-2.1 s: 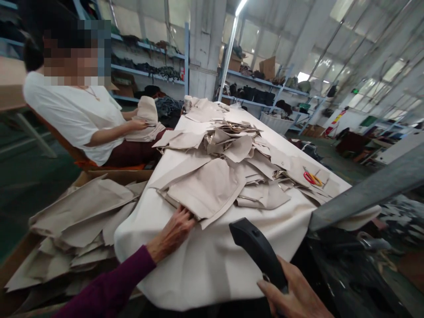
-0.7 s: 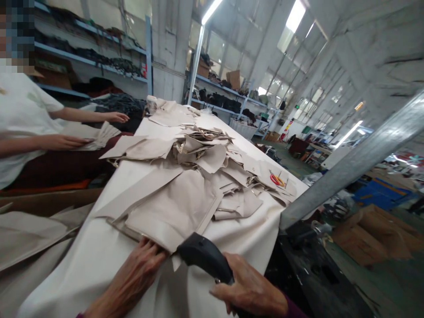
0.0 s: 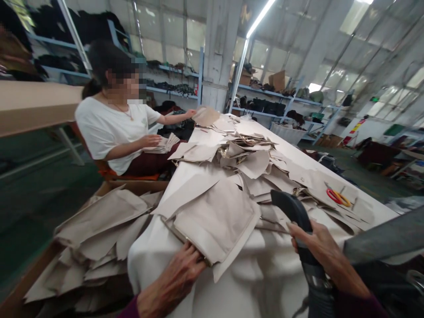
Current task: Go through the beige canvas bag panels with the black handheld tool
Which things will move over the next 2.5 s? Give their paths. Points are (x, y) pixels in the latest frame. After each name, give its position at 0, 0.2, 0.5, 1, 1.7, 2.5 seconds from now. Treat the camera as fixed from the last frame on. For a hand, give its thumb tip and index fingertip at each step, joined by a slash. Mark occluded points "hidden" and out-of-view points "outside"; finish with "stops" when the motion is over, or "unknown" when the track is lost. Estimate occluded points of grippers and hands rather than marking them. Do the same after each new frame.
black handheld tool: (295, 214) (281, 222) (258, 236) (227, 236) (210, 226) (212, 244)
beige canvas bag panel: (213, 219) (208, 226) (207, 213) (214, 212) (228, 210) (229, 212)
left hand: (204, 266)/(217, 265) (189, 272)/(200, 270) (193, 257)/(198, 258) (175, 211)/(177, 214) (189, 227)/(191, 223) (190, 227)/(190, 225)

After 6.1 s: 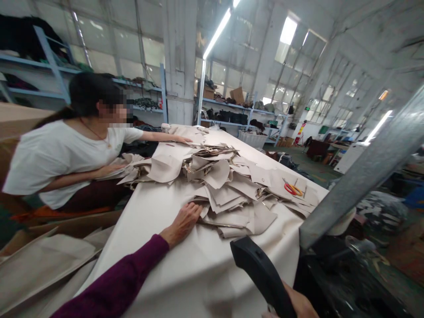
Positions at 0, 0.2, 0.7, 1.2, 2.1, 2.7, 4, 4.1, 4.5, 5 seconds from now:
black handheld tool: hidden hidden (224, 290) (184, 260) (296, 278) (266, 288) hidden hidden hidden (253, 297)
beige canvas bag panel: (229, 216) (229, 220) (209, 240) (209, 241) (203, 248) (205, 250) (197, 269) (188, 249) (149, 162) (175, 227)
left hand: (197, 214)/(202, 211) (197, 218)/(197, 221) (165, 255)/(170, 257) (158, 257)/(168, 259) outside/(176, 300) (224, 275)/(223, 263) (180, 289)/(178, 298) unknown

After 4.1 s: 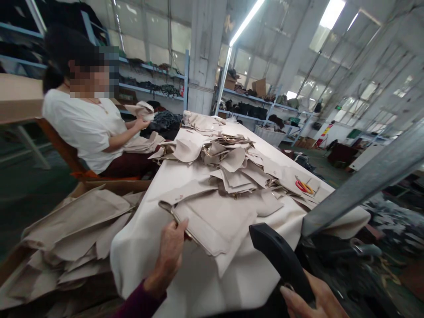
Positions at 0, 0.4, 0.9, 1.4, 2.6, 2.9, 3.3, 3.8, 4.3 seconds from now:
black handheld tool: hidden hidden (255, 247) (235, 211) (240, 202) (235, 215) (200, 222) (188, 215) (185, 206)
beige canvas bag panel: (210, 206) (190, 136) (197, 194) (195, 194) (194, 194) (195, 192) (194, 192) (191, 190) (190, 187)

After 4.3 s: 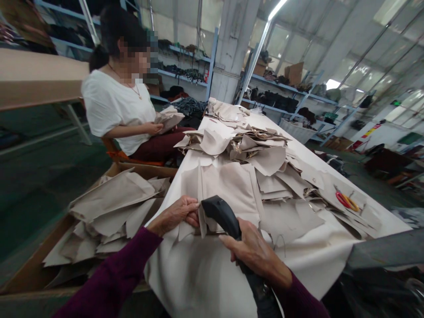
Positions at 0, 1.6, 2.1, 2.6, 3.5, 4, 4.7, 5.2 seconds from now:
black handheld tool: (222, 215) (244, 284) (256, 258) (268, 230) (314, 216) (292, 229) (246, 257) outside
beige canvas bag panel: (224, 189) (224, 198) (230, 199) (230, 191) (221, 207) (217, 203) (238, 245) (227, 207)
left hand: (204, 205)/(205, 214) (208, 216)/(203, 214) (216, 183)/(214, 181) (214, 187)/(215, 171) (179, 195)/(183, 193) (174, 194)/(174, 193) (214, 238)/(221, 217) unknown
right hand: (224, 236)/(229, 237) outside/(257, 299) unknown

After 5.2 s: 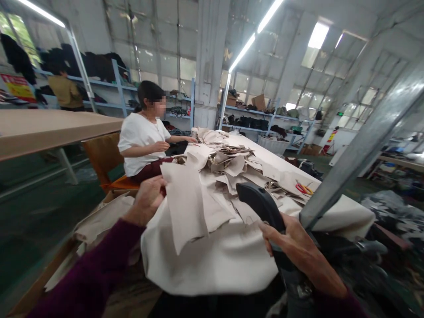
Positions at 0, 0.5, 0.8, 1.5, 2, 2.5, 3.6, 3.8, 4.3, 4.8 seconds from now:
black handheld tool: (262, 204) (286, 236) (273, 231) (228, 204) (278, 210) (263, 208) (269, 207) (265, 213) (264, 215) (266, 207)
beige canvas bag panel: (197, 185) (193, 170) (200, 197) (189, 195) (196, 197) stops
right hand: (260, 222)/(265, 234) (286, 259)/(293, 275) (272, 245)/(276, 256) (227, 212)/(231, 215) (277, 219)/(280, 227) (262, 217)/(268, 221) (266, 217)/(271, 223) (264, 224)/(268, 228) (265, 226)/(268, 228) (265, 214)/(270, 219)

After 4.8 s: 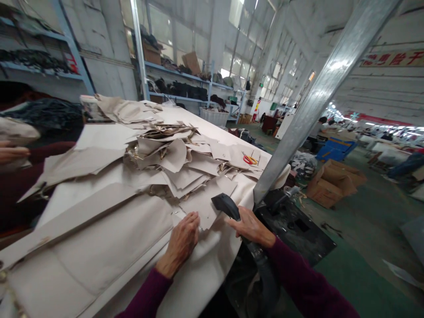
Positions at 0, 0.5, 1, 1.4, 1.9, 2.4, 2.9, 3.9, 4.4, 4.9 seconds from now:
black handheld tool: (227, 207) (251, 217) (251, 222) (249, 227) (239, 242) (206, 233) (262, 223) hidden hidden (248, 267)
beige canvas bag panel: (207, 201) (212, 201) (208, 221) (202, 224) (203, 225) (210, 218) (205, 223) (203, 204) (122, 87) (126, 247)
left hand: (195, 225)/(201, 220) (195, 205)/(195, 198) (188, 229)/(193, 221) (177, 249)/(177, 238) (177, 233)/(176, 223) (180, 229)/(180, 232) (183, 219)/(181, 220) (201, 153)/(203, 157) (148, 97)/(162, 108) (163, 281)/(174, 263)
right hand: (227, 218)/(233, 221) (253, 233)/(258, 237) (252, 240)/(258, 244) (250, 248)/(257, 254) (243, 265)/(244, 264) (209, 256)/(213, 250) (262, 239)/(266, 245) unknown

